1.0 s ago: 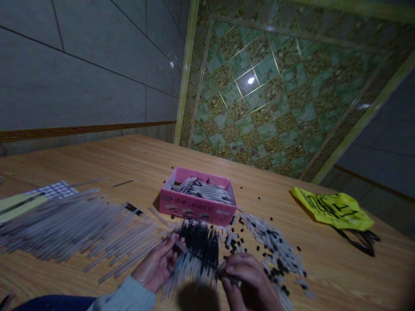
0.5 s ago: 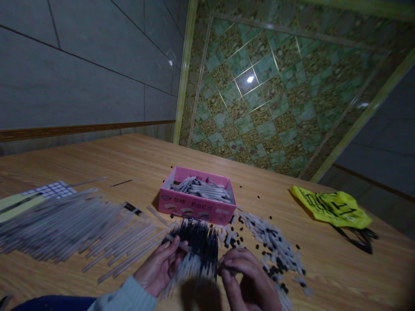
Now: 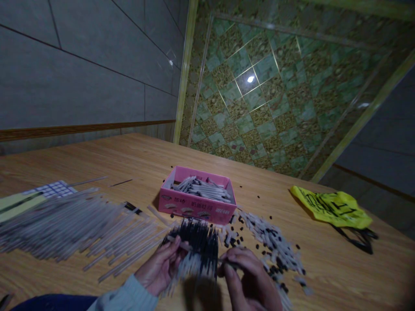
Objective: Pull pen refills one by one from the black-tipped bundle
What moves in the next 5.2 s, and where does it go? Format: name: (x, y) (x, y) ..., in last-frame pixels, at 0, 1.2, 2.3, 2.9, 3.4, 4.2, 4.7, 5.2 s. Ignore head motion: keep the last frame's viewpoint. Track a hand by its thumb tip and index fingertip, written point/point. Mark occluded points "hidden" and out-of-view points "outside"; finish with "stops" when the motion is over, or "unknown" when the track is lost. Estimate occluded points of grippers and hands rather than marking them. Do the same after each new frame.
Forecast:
small black pen plug: hidden (227, 246) (203, 251) (203, 256) (203, 256) (203, 255) (205, 257) hidden
left hand: (180, 242)/(181, 239) (173, 241)/(175, 235) (184, 241)/(179, 241) (188, 242)/(178, 240) stops
right hand: (231, 268)/(233, 263) (230, 252)/(227, 251) (207, 256)/(207, 253) (205, 260)/(204, 259) (206, 260)/(205, 261) (205, 257)/(204, 258) (208, 254)/(207, 268) unknown

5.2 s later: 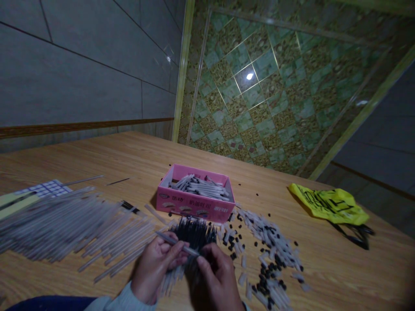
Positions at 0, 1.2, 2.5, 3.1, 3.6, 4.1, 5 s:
translucent pen barrel: (176, 243) (176, 242) (178, 247) (192, 257) (194, 256) (191, 259) (191, 260)
small black pen plug: hidden (197, 256) (173, 280) hidden hidden hidden hidden
translucent pen cap: hidden hidden hidden (218, 239) (215, 244) (210, 252) (206, 257)
left hand: (185, 242)/(177, 240) (184, 238)/(178, 238) (183, 241)/(187, 235) (193, 261)/(201, 249) (192, 261)/(201, 250) (194, 261)/(198, 269) (187, 263)/(200, 261)

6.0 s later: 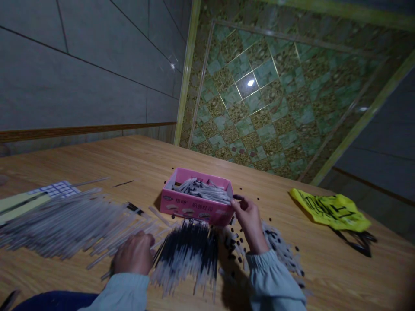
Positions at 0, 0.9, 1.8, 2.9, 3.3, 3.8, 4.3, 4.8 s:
translucent pen barrel: hidden (178, 252) (186, 250) (186, 253) (186, 253) (170, 235) (165, 234) (173, 238)
left hand: (149, 249)/(153, 245) (183, 236)/(184, 236) (192, 246)/(191, 243) (192, 247)/(190, 247) (191, 247)/(190, 246) (170, 236)/(171, 231) (164, 234)/(166, 228) (175, 231)/(174, 230)
right hand: (231, 200)/(231, 198) (229, 259)/(228, 257) (226, 250)/(221, 247) (217, 266)/(220, 267) (221, 270)/(220, 269) (213, 278)/(217, 282) (213, 293)/(214, 293) (215, 280)/(216, 283)

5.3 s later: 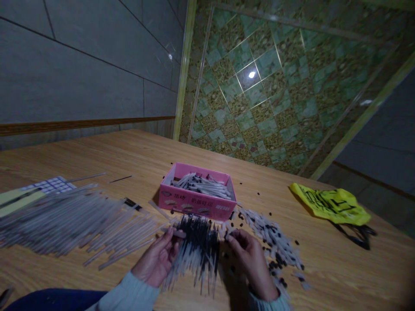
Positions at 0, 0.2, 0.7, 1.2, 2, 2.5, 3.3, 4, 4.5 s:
translucent pen barrel: (174, 232) (174, 231) (175, 233) (175, 234) (179, 238) stops
small black pen plug: hidden hidden hidden (211, 244) (202, 250) stops
left hand: (174, 236)/(175, 231) (173, 235)/(174, 230) (175, 237)/(175, 231) (176, 238)/(176, 232) (187, 239)/(183, 237) (187, 236)/(182, 237) (189, 239)/(182, 238) stops
right hand: (229, 238)/(229, 244) (240, 253)/(236, 252) (232, 256)/(228, 253) (212, 247)/(210, 241) (202, 256)/(206, 251) (204, 258)/(204, 255) (207, 254)/(205, 253) (204, 252)/(204, 263) (203, 251)/(202, 260)

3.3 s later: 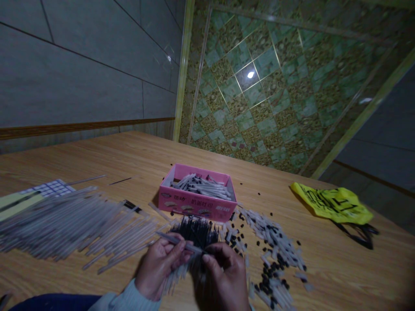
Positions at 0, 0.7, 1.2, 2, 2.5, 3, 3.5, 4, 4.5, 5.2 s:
translucent pen barrel: (179, 242) (179, 243) (179, 243) (180, 244) (178, 243) (183, 247) (194, 252) (197, 256) (195, 259) (195, 258)
small black pen plug: (204, 253) (204, 254) (203, 255) (203, 256) (201, 256) (171, 278) hidden hidden hidden hidden
translucent pen cap: hidden hidden hidden hidden hidden hidden (226, 234) (216, 242) (214, 251) (212, 252)
left hand: (189, 241)/(182, 240) (189, 241)/(183, 240) (189, 242)/(183, 240) (190, 242)/(184, 241) (189, 242)/(183, 239) (188, 240)/(194, 241) (195, 251)/(200, 253) (197, 257)/(202, 260) (197, 259)/(203, 262) (184, 264)/(200, 253)
right hand: (207, 256)/(206, 255) (205, 254)/(204, 265) (203, 253)/(203, 262) (206, 252)/(206, 264) (202, 255)/(201, 270) (242, 243)/(236, 239) (229, 235)/(228, 231) (220, 240)/(219, 235) (214, 248)/(217, 248) (216, 246)/(217, 252)

